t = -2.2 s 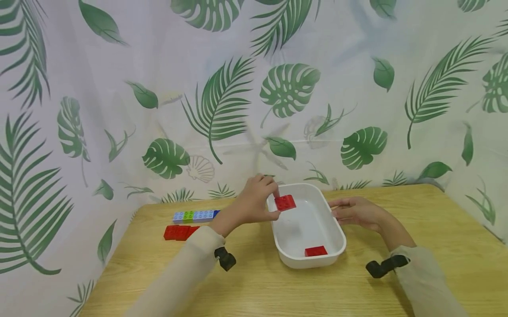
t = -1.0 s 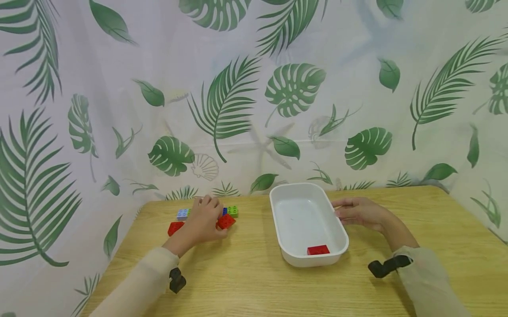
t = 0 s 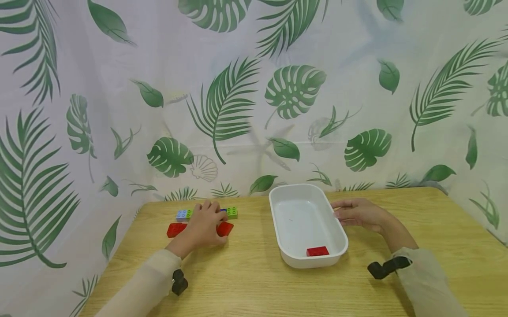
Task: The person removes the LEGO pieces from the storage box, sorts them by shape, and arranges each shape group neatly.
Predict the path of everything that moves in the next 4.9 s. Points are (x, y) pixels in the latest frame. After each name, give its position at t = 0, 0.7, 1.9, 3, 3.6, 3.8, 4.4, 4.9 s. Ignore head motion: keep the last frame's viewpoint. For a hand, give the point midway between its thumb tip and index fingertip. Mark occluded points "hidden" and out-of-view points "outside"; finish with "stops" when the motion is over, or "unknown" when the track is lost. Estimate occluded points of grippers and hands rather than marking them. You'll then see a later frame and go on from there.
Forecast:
left hand: (237, 223) (236, 224) (236, 221) (276, 207) (312, 225) (315, 232) (320, 240) (322, 242)

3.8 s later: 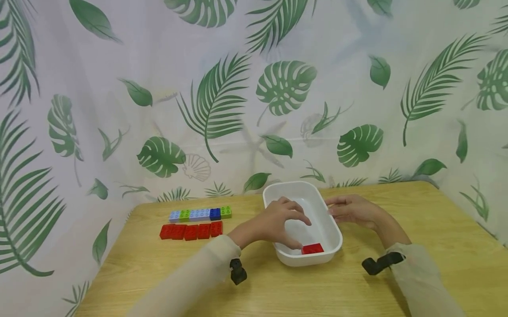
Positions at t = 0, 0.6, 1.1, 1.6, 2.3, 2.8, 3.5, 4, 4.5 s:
red square LEGO brick: (313, 249) (315, 249) (315, 248) (305, 240) (306, 232) (299, 218) (276, 207) (250, 207) (234, 212)
left hand: (309, 229) (314, 237) (316, 239) (307, 235) (309, 227) (303, 213) (285, 205) (263, 203) (247, 207)

